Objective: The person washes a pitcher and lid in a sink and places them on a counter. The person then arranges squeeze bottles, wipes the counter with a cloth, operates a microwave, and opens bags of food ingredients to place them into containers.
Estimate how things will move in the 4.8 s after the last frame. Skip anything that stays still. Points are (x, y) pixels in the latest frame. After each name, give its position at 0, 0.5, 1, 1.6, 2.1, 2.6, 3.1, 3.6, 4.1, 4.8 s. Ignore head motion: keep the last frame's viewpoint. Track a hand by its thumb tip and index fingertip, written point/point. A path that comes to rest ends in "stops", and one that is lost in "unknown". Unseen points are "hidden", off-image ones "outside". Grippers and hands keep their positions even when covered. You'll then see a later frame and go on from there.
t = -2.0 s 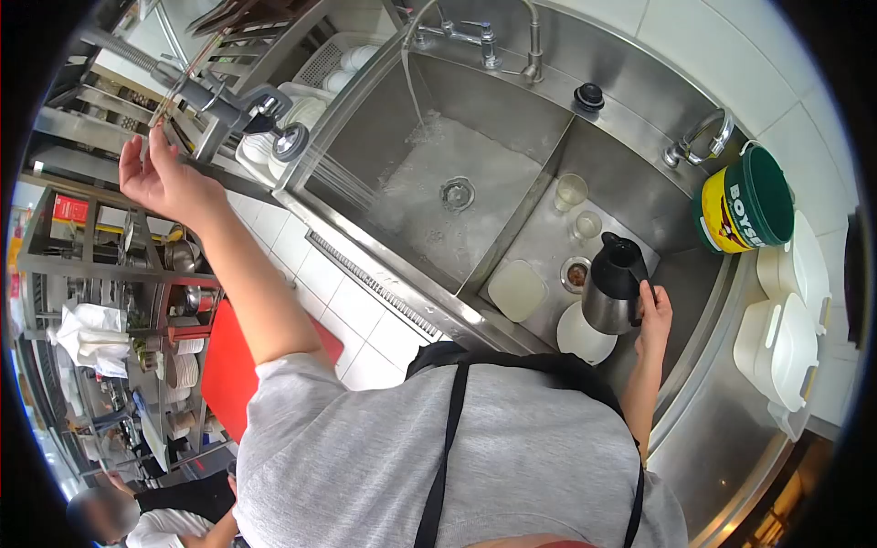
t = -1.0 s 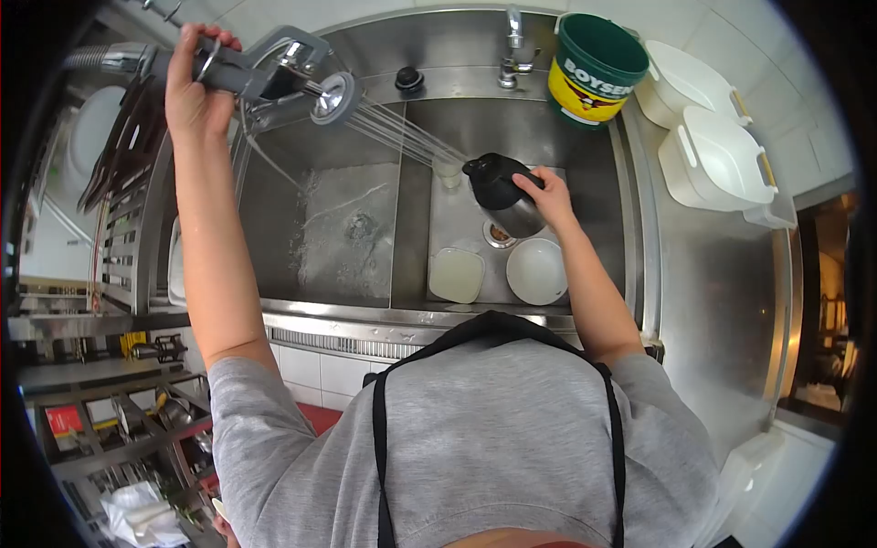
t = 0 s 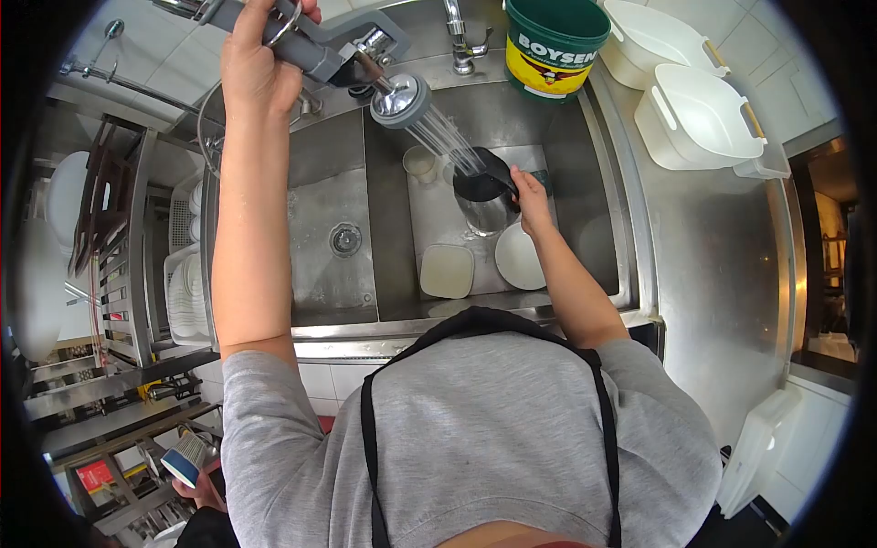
grey pre-rinse spray nozzle: (354, 66) (364, 68) (363, 67) (370, 71) (379, 77) (356, 80) (194, 186) (166, 269) (181, 321) (181, 321)
steel pitcher with black top: (485, 192) (483, 191) (467, 204) (472, 198) (476, 193) (478, 194) (497, 194) (485, 203) (498, 185) (519, 199)
left hand: outside outside (267, 7)/(279, 13) outside/(295, 9) outside/(305, 10) (266, 7)/(277, 17) (137, 161)/(146, 152) (109, 256)/(92, 270) (263, 128)/(204, 121) (376, 105)/(366, 86)
right hand: (513, 167)/(508, 182) (510, 166)/(507, 183) (500, 169)/(497, 182) (504, 171)/(500, 184) (508, 169)/(506, 186) (507, 171)/(510, 189) (510, 173)/(518, 188) (504, 177)/(510, 188) (521, 173)/(533, 187) (497, 174)/(511, 165)

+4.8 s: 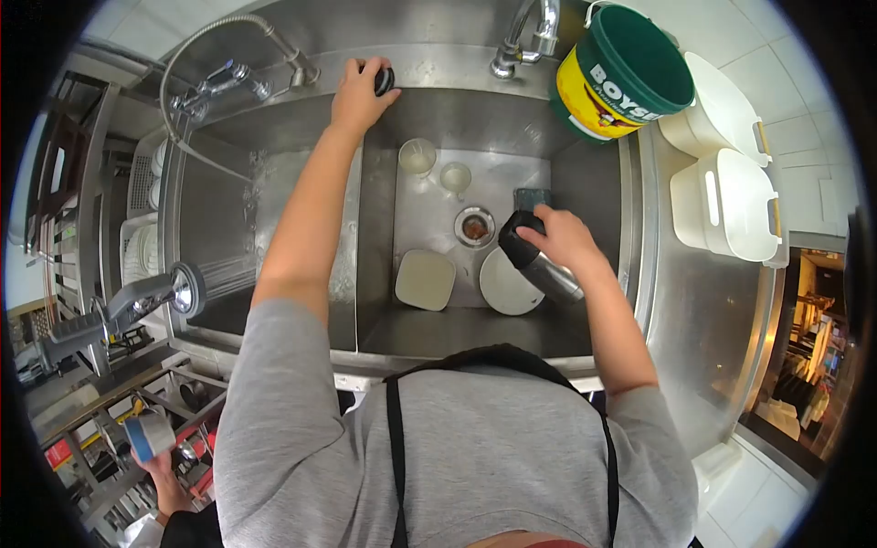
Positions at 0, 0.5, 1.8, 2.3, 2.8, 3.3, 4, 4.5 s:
steel pitcher with black top: (540, 258) (519, 244) (747, 421) outside outside outside outside outside
black pitcher lid: (378, 79) (369, 305) (584, 331) (640, 438) outside outside outside outside
left hand: (391, 95)/(383, 68) (391, 314)/(368, 285) (576, 350)/(599, 299) (625, 442)/(660, 416) outside outside outside outside
right hand: (523, 224)/(539, 213) (472, 240)/(481, 224) (684, 409)/(694, 394) outside outside outside outside outside

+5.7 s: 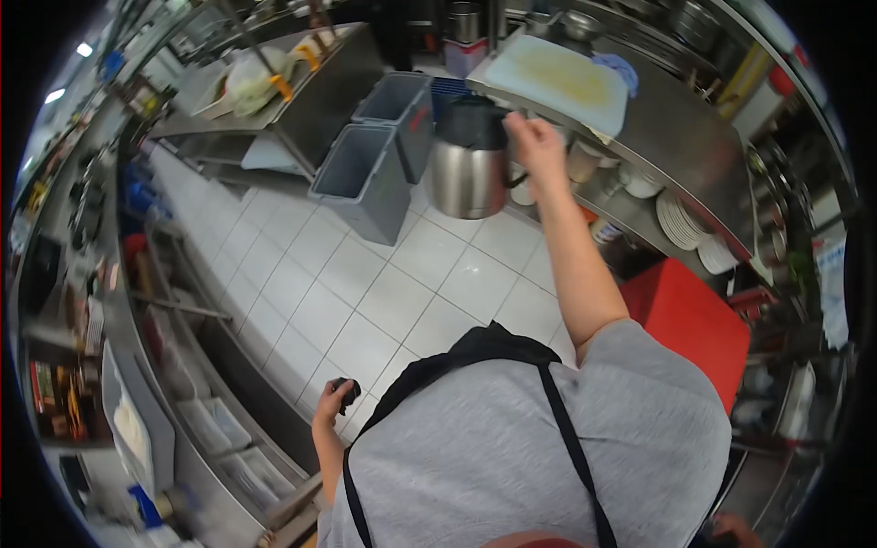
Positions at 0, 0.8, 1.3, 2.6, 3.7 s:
steel pitcher with black top: (470, 158) (676, 104) (674, 100) hidden hidden
black pitcher lid: (345, 393) (645, 52) (685, 87) hidden hidden
left hand: (350, 381)/(346, 383) (652, 65)/(647, 42) (690, 99)/(686, 85) (320, 349)/(311, 357) (179, 296)/(188, 304)
right hand: (510, 117)/(514, 130) (688, 109)/(686, 118) (688, 103)/(689, 116) (407, 214)/(417, 209) (213, 251)/(219, 249)

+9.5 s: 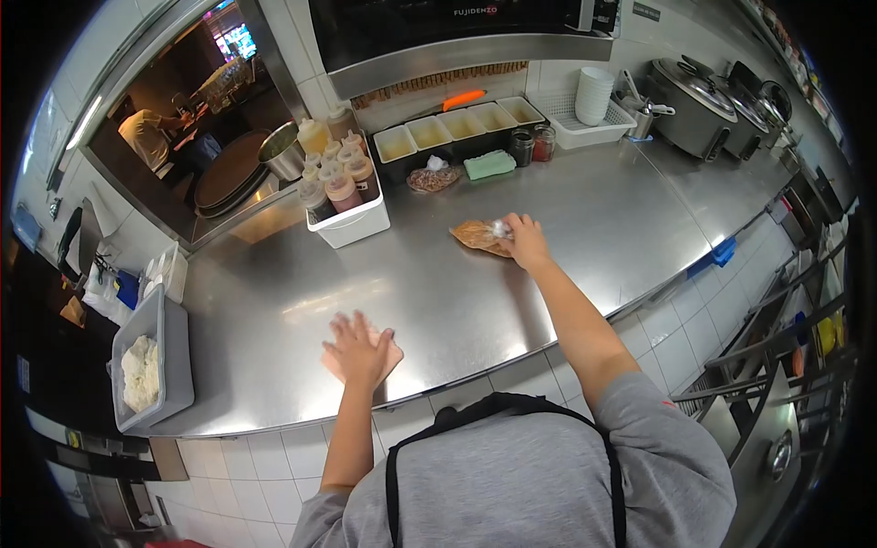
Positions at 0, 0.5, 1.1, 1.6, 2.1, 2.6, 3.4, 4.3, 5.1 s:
knotted plastic bag of brown food: (485, 237) (372, 264) (314, 315) (396, 294) (393, 308) (386, 308) stops
pink cloth: (367, 356) (367, 356) (422, 262) (651, 252) (485, 273) stops
squeeze bottle of red sauce: (344, 193) (344, 193) (344, 193) (344, 193) (344, 193) (338, 191) (529, 167) (523, 163) (523, 163)
right hand: (504, 243)/(507, 222) (411, 272)/(414, 250) (418, 258)/(414, 240) (643, 236)/(657, 229) (424, 244)/(419, 221) (338, 202)/(335, 172) (524, 159)/(540, 144) (354, 179)/(352, 159) (361, 177)/(350, 161)

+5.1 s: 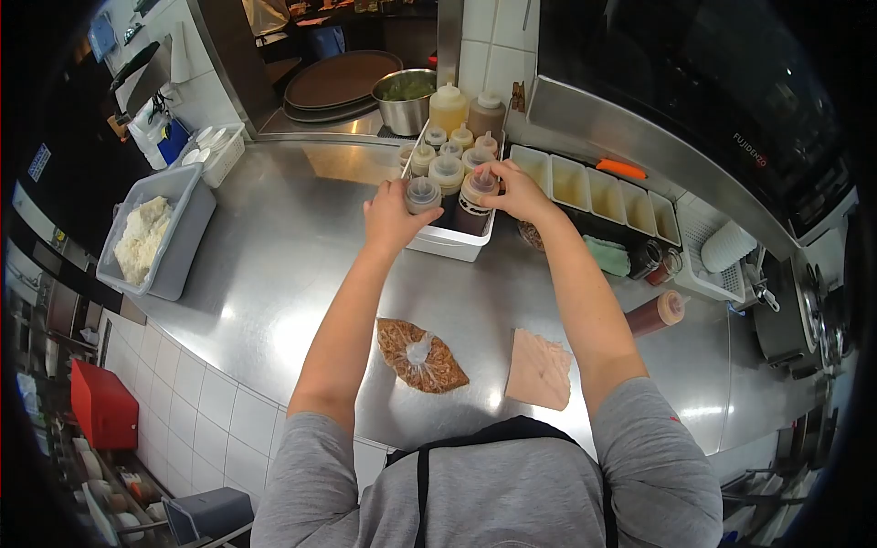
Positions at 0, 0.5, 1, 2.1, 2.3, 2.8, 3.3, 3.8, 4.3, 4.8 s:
clear-capped squeeze bottle of dark sauce: (422, 199) (444, 205) (445, 204) (445, 205) (444, 204) (445, 207) (440, 203) (453, 191) (537, 240) (558, 252)
slim squeeze bottle of reddish-brown sauce: (422, 159) (422, 159) (422, 159) (402, 166) (402, 165) (405, 184) (409, 191) (409, 193) (415, 206) (415, 206)
left hand: (436, 214)/(409, 182) (461, 217)/(426, 196) (421, 217)/(427, 197) (407, 158)/(396, 122) (407, 163)/(397, 126) (410, 191)/(404, 160) (416, 205)/(407, 171) (421, 206)/(401, 174) (431, 192)/(413, 146) (451, 183)/(448, 145)
right hand: (481, 205)/(478, 175) (479, 211)/(478, 180) (440, 219)/(456, 185) (441, 215)/(456, 185) (442, 216)/(457, 185) (489, 187)/(502, 168) (441, 221)/(464, 185) (443, 210)/(464, 171) (523, 250)/(550, 202) (550, 266)/(578, 217)

